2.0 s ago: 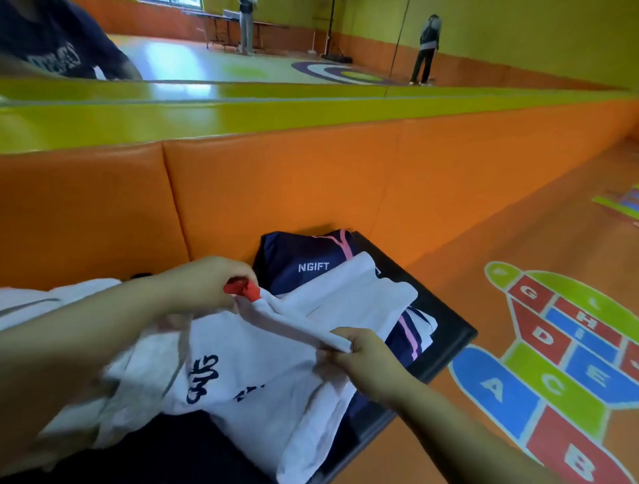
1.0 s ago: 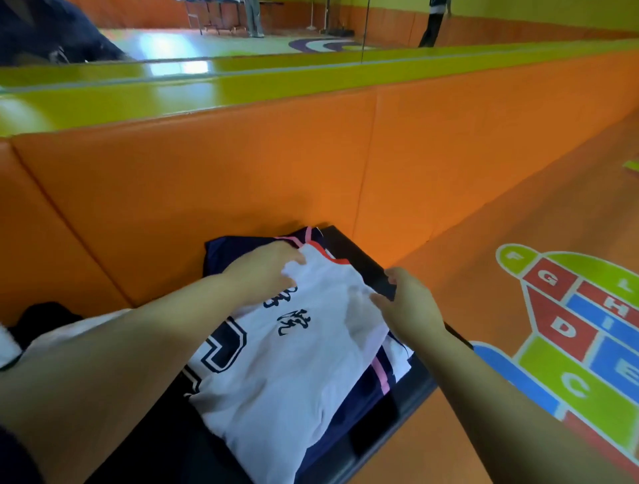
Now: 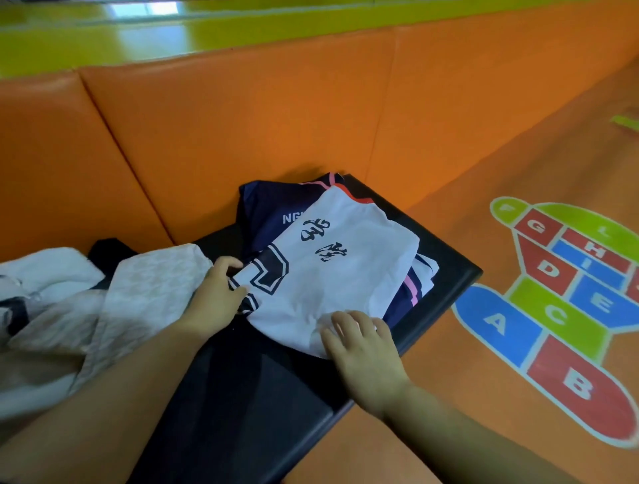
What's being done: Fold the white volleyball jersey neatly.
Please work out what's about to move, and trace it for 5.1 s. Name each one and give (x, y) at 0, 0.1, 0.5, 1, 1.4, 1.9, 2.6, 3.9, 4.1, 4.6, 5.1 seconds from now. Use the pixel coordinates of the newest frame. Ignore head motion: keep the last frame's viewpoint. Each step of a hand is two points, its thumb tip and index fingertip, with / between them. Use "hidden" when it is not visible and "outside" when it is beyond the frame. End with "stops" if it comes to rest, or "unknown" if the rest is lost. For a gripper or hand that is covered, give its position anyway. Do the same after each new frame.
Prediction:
white volleyball jersey: (329, 274) (327, 274) (334, 252) (340, 232) (351, 176) (302, 238) (364, 296) (347, 291) (346, 293) (344, 289) (355, 280)
left hand: (246, 284)/(242, 264) (243, 278)/(240, 260) (244, 236)/(262, 233) (286, 221)/(278, 212) (277, 119)/(273, 108) (230, 85)/(216, 58) (278, 334)/(281, 315) (295, 282)/(277, 275) (297, 282)/(278, 283) (302, 286)/(298, 276) (311, 288)/(295, 257)
right hand: (344, 358)/(333, 332) (346, 353)/(334, 334) (409, 310)/(376, 293) (386, 244)/(399, 240) (451, 150)/(447, 117) (448, 103)/(435, 96) (462, 339)/(458, 339) (404, 283)/(425, 277) (397, 294)/(418, 294) (392, 285)/(401, 293) (413, 269)/(421, 250)

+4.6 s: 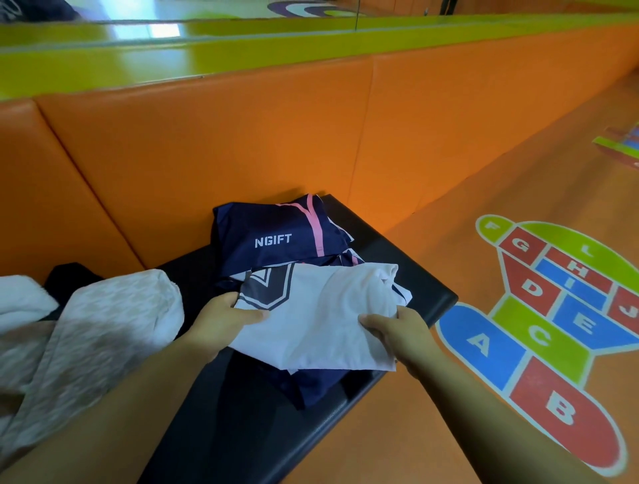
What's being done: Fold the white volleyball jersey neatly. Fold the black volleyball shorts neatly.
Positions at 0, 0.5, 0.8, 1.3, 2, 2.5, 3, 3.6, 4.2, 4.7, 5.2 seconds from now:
white volleyball jersey: (315, 317) (323, 310) (329, 296) (333, 320) (325, 327) (305, 316) stops
black volleyball shorts: (70, 278) (70, 278) (70, 278) (70, 278) (70, 278) (70, 278) (70, 278) (70, 278) (70, 278) (70, 278) (35, 345)
off-white towel: (90, 349) (90, 349) (90, 349) (90, 349) (90, 349) (90, 349) (32, 384) outside outside stops
white socks with grey patches: (24, 301) (24, 301) (24, 301) (24, 301) (24, 301) (24, 301) (24, 301) outside outside outside outside
left hand: (267, 316)/(265, 305) (270, 323)/(258, 288) (275, 330)/(257, 254) (289, 370)/(287, 328) (248, 360)/(251, 337) outside outside outside outside outside outside
right hand: (359, 317)/(370, 324) (379, 302)/(388, 282) (381, 274)/(381, 248) (378, 282)/(379, 256) (342, 293)/(334, 272) (134, 379)/(133, 360) outside outside outside/(12, 290) outside (28, 356)/(26, 303)

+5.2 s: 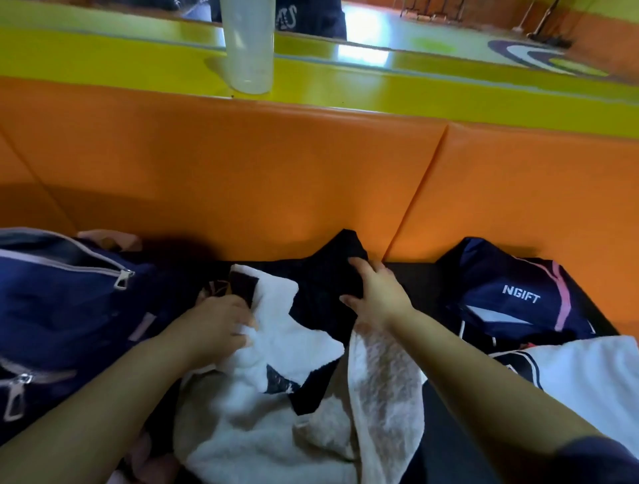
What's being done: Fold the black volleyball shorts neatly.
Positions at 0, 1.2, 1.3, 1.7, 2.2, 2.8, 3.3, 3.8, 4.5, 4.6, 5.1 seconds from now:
black volleyball shorts: (327, 284) (404, 228) (406, 227) (429, 202) (427, 174) (417, 124) (403, 171) (412, 165) (424, 187) (432, 189) (480, 196)
white socks with grey patches: (275, 329) (229, 346) stops
left hand: (256, 333)/(260, 327) (436, 200)/(427, 134) (400, 174)/(418, 150) (365, 3)/outside outside outside outside outside outside outside outside
right hand: (341, 295)/(348, 256) (445, 46)/outside (491, 54)/outside outside/(604, 41) outside unknown

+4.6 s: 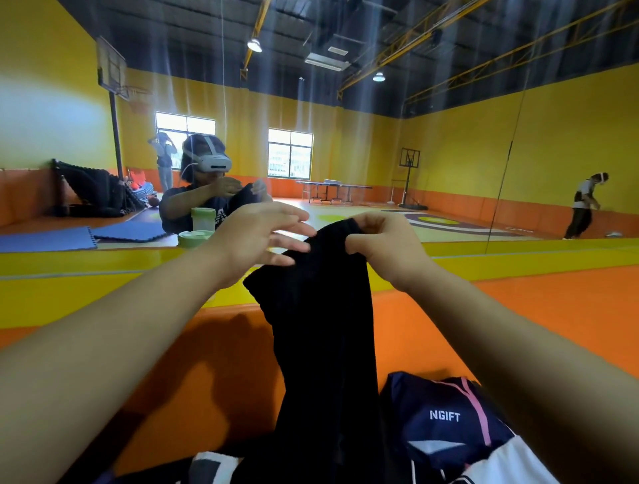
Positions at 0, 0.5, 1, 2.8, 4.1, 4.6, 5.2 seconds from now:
black volleyball shorts: (324, 354) (341, 360) (401, 405) outside outside outside (545, 403)
left hand: (299, 218)/(310, 220) (296, 272)/(300, 249) (411, 258)/(409, 219) outside/(515, 478) outside outside (478, 356)/(490, 357)
right hand: (350, 250)/(335, 235) (396, 230)/(377, 199) (526, 289)/(537, 235) outside outside outside (635, 406)/(614, 384)

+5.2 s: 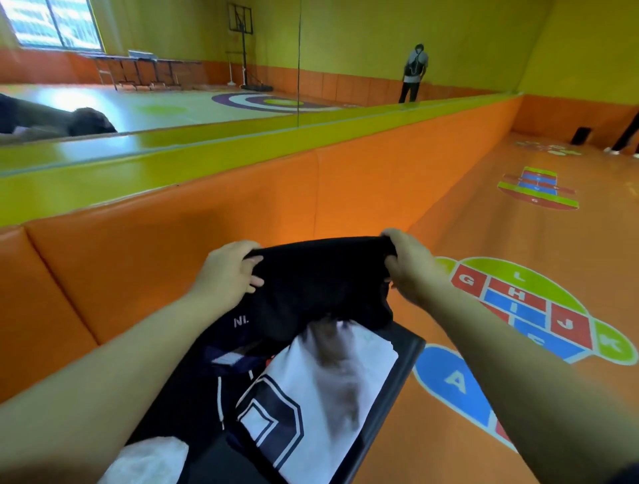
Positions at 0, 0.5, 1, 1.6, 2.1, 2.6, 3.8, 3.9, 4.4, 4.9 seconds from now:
black volleyball shorts: (319, 282) (325, 313) (316, 424) (327, 414) (326, 415) (334, 411) (239, 304) (238, 301) (240, 304) (247, 302)
left hand: (250, 256)/(265, 252) (246, 292)/(252, 292) (242, 404)/(247, 401) (284, 388)/(267, 355) (287, 388)/(268, 371) (282, 397)/(272, 386) (200, 323)/(181, 300) (202, 328)/(199, 302) (212, 340)/(209, 330) (254, 359)/(249, 350)
right hand: (389, 259)/(377, 242) (416, 301)/(394, 282) (398, 421)/(392, 406) (377, 416)/(389, 405) (364, 433)/(374, 410) (376, 417)/(389, 390) (278, 274)/(286, 244) (269, 290)/(268, 271) (272, 299)/(268, 288) (311, 311)/(308, 301)

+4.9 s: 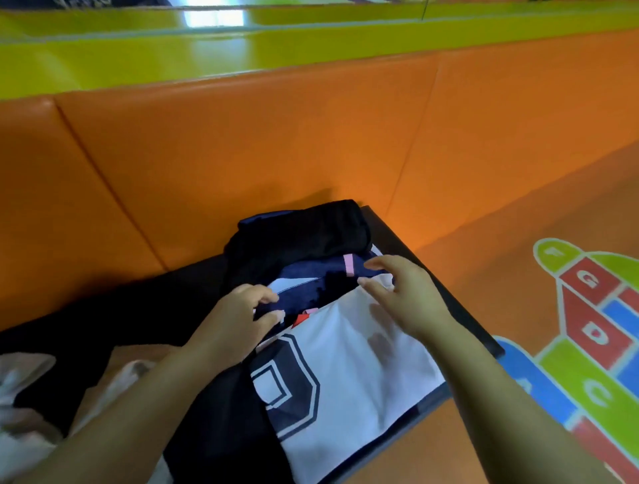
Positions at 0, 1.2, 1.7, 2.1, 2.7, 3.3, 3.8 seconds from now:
white volleyball jersey: (339, 374) (339, 372) (338, 385) (310, 394) (284, 401) (275, 420) (308, 394)
folded navy shorts with pink stripes: hidden hidden hidden hidden (347, 334) (312, 362) (282, 386)
left hand: (281, 311)/(280, 298) (303, 380)/(273, 349) (305, 389)/(283, 362) (285, 368)/(273, 352) (269, 373)/(265, 355) (285, 330)/(296, 326) (267, 404)/(278, 370)
right hand: (362, 278)/(363, 263) (387, 355)/(415, 337) (378, 372)/(387, 350) (353, 389)/(380, 343) (305, 394)/(316, 361) (229, 434)/(312, 321) (295, 402)/(314, 339)

